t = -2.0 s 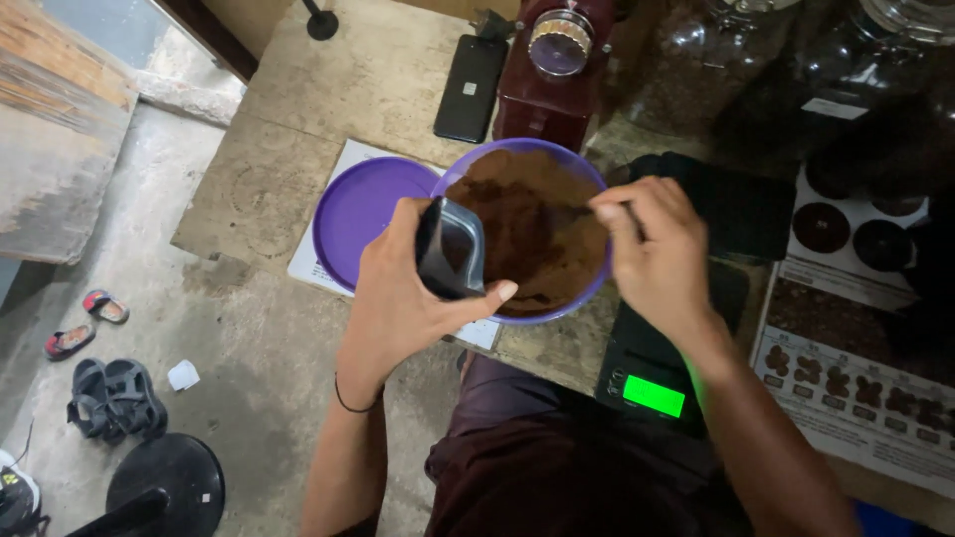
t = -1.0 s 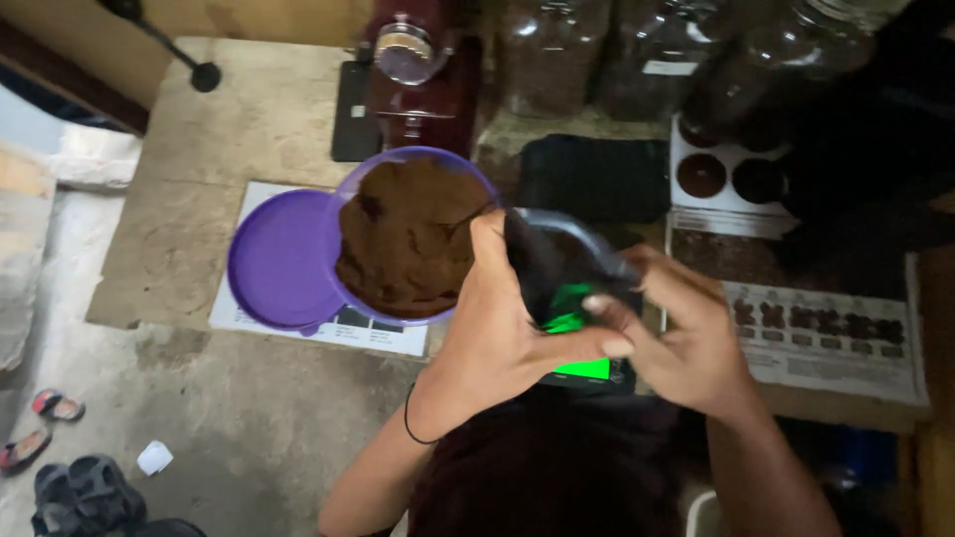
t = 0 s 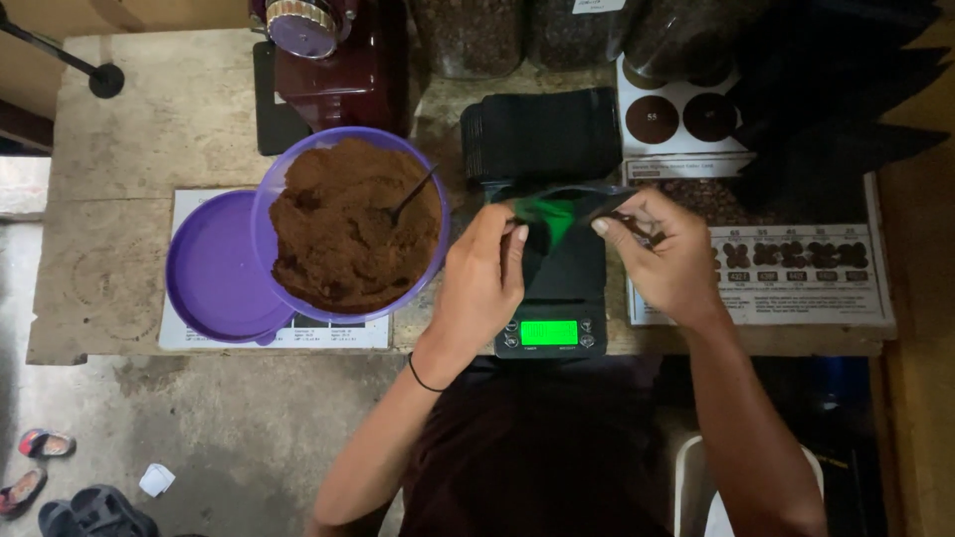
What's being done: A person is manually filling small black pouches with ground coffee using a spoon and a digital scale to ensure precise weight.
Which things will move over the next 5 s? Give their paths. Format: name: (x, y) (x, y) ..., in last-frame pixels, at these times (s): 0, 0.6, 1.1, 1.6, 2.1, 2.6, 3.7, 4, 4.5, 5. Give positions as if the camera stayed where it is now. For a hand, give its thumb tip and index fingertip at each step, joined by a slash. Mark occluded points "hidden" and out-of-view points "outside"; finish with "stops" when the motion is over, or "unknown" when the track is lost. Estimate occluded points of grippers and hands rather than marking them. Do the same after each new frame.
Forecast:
black foil-lined pouch: (566, 230) (565, 193) (565, 193) (571, 197) (577, 226) (583, 224) (564, 208) (565, 209) (575, 220) (598, 224)
left hand: (524, 231)/(524, 227) (494, 242)/(480, 190) (489, 236)/(474, 188) (541, 207)/(523, 145) (568, 217)/(562, 194) (555, 199)/(559, 221) (583, 259)/(566, 198) (573, 267)/(558, 209) (575, 280)/(572, 230) (583, 204)/(584, 196)
right hand: (605, 223)/(607, 213) (650, 211)/(641, 225) (655, 211)/(641, 225) (623, 195)/(639, 154) (599, 213)/(618, 205) (610, 188)/(619, 208) (586, 213)/(592, 214) (616, 197)/(607, 221) (619, 175)/(609, 185) (634, 196)/(624, 204)

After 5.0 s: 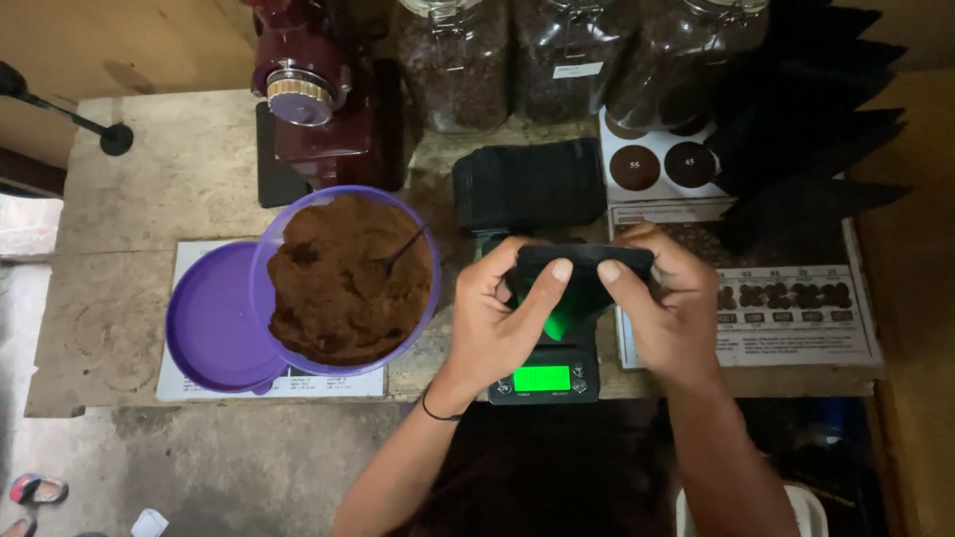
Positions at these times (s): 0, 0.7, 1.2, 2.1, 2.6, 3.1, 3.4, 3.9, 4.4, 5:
black foil-lined pouch: (579, 286) (640, 300) (760, 293) (788, 246) (802, 244) (806, 234) (808, 231) (808, 227) (834, 225) (822, 221)
left hand: (563, 269)/(564, 262) (616, 278)/(618, 289) (749, 277)/(745, 295) (758, 268)/(730, 264) (755, 269)/(733, 223) (835, 295)/(779, 205) (840, 298)/(776, 204) (818, 264)/(740, 182) (895, 248)/(769, 142) (872, 226)/(757, 145)
right hand: (613, 257)/(604, 264) (681, 276)/(683, 296) (826, 278)/(811, 279) (830, 273)/(834, 263) (825, 289)/(870, 251) (785, 283)/(840, 231) (794, 283)/(853, 221) (822, 301)/(895, 226) outside/(939, 161) outside/(908, 171)

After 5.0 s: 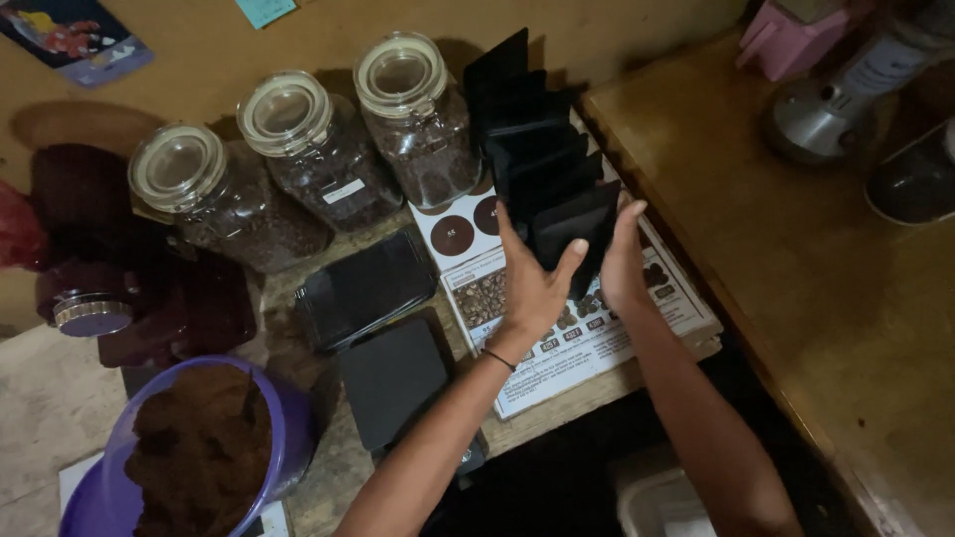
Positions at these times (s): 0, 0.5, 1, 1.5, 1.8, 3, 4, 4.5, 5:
black foil-lined pouch: (366, 288) (366, 288) (366, 288) (366, 288) (363, 278) (325, 265) (316, 281) (325, 292) (326, 306)
left hand: (585, 235)/(496, 197) (595, 248)/(498, 210) (510, 308)/(509, 288) (346, 305)/(346, 292) (362, 299)/(344, 282) (345, 285)/(353, 290) (345, 288)/(343, 287) (357, 290)/(359, 293) (359, 299)/(354, 312)
right hand: (635, 186)/(608, 176) (662, 202)/(593, 183) (697, 229)/(672, 236) (408, 276)/(399, 257) (381, 289)/(410, 239) (355, 286)/(351, 274) (367, 298)/(366, 294) (387, 289)/(382, 292) (373, 297)/(364, 297)

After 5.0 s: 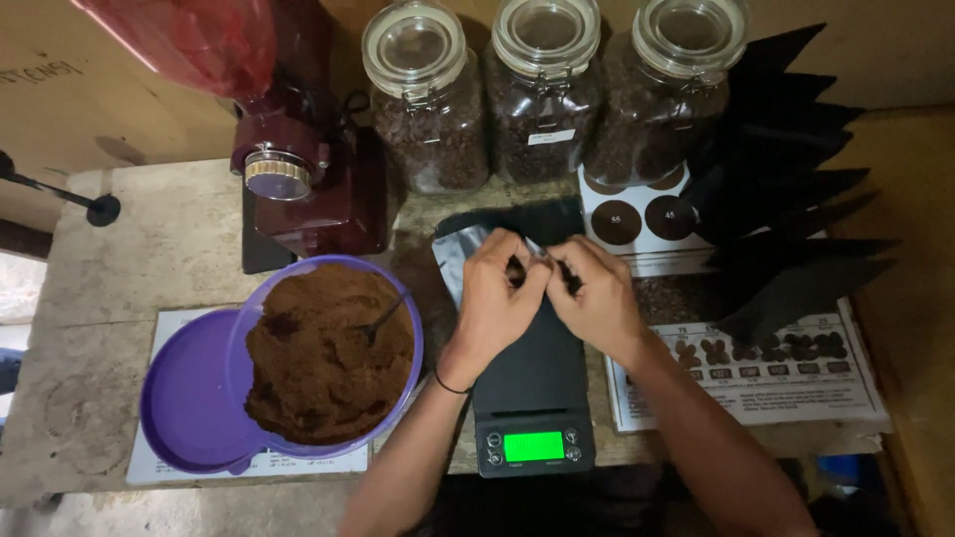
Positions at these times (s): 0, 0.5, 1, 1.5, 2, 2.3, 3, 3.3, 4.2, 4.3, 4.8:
black foil-lined pouch: (500, 254) (503, 243) (506, 243) (511, 246) (512, 241) (515, 243) (548, 228) (558, 218) (550, 229) (550, 229) (540, 249)
left hand: (538, 259)/(527, 271) (537, 250)/(535, 273) (532, 251)/(533, 274) (539, 251)/(541, 279) (537, 253)/(535, 280) (529, 252)/(523, 275) (498, 228)/(479, 208) (479, 231)/(482, 224) (467, 219)/(473, 217) (466, 219)/(474, 215) (470, 221)/(473, 206)
right hand: (553, 263)/(543, 259) (557, 256)/(557, 264) (562, 261)/(557, 265) (556, 247)/(553, 257) (557, 255)/(564, 259) (569, 244)/(559, 258) (590, 217)/(586, 242) (608, 215)/(594, 214) (610, 230)/(617, 243) (614, 232)/(623, 245) (586, 279)/(578, 269)

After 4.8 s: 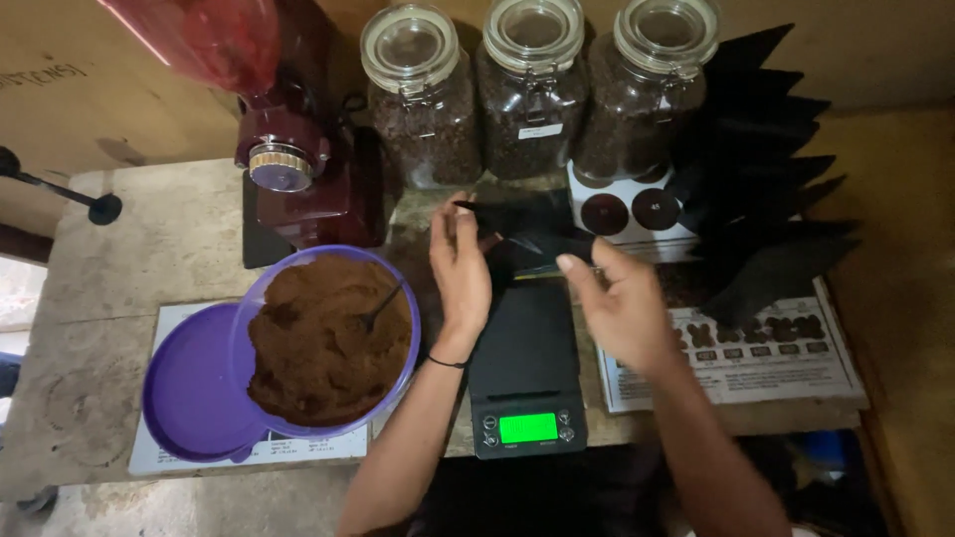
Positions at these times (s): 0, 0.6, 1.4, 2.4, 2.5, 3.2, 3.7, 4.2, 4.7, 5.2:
black foil-lined pouch: (530, 239) (515, 255) (528, 259) (568, 248) (571, 250) (565, 249) (560, 253) (559, 250) (563, 258) (555, 274)
left hand: (463, 213)/(466, 200) (471, 215)/(514, 201) (472, 227)/(470, 203) (497, 236)/(495, 243) (495, 243)/(495, 249) (480, 242)/(488, 262) (477, 250)/(484, 268) (475, 258)/(483, 270) (477, 261)/(489, 271) (554, 317)/(551, 219)
right hand: (575, 266)/(567, 258) (512, 312)/(516, 305) (551, 307)/(535, 305) (613, 267)/(595, 249) (621, 262)/(609, 241) (626, 261)/(620, 257) (630, 249)/(622, 278) (632, 255)/(623, 281) (641, 264)/(631, 292) (598, 314)/(584, 312)

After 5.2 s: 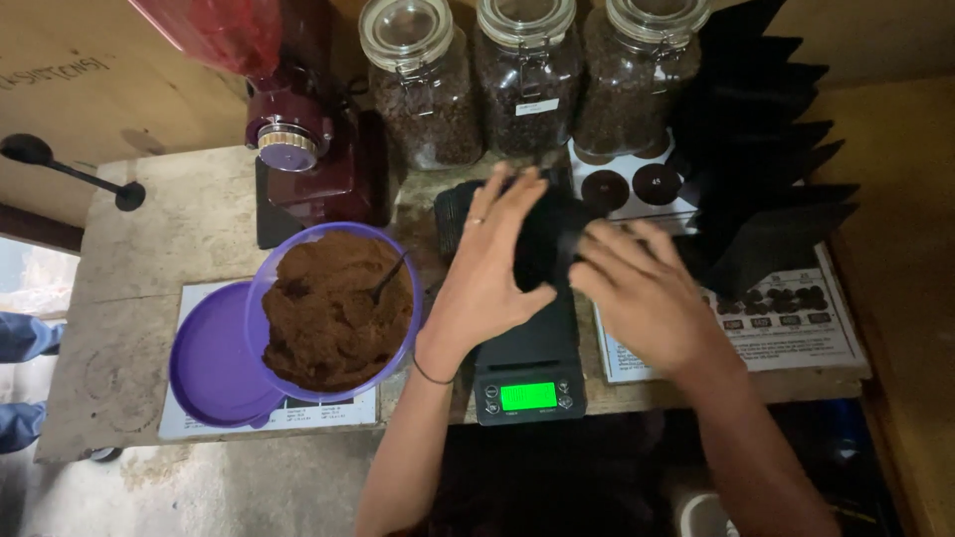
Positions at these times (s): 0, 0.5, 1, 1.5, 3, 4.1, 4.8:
dark metal spoon: (386, 277) (386, 277) (386, 277) (386, 277) (386, 277) (351, 296) (374, 285)
black foil-lined pouch: (551, 239) (552, 242) (549, 214) (551, 220) (486, 283) (226, 323) (270, 325)
left hand: (550, 281)/(544, 183) (578, 268)/(553, 185) (470, 209)/(480, 211) (470, 209)/(482, 217) (540, 269)/(497, 245) (274, 331)/(201, 259) (309, 335)/(271, 274)
right hand: (594, 278)/(579, 276) (559, 273)/(567, 273) (586, 254)/(590, 263) (588, 258)/(602, 262) (551, 297)/(548, 275) (333, 275)/(323, 278) (363, 271)/(357, 275)

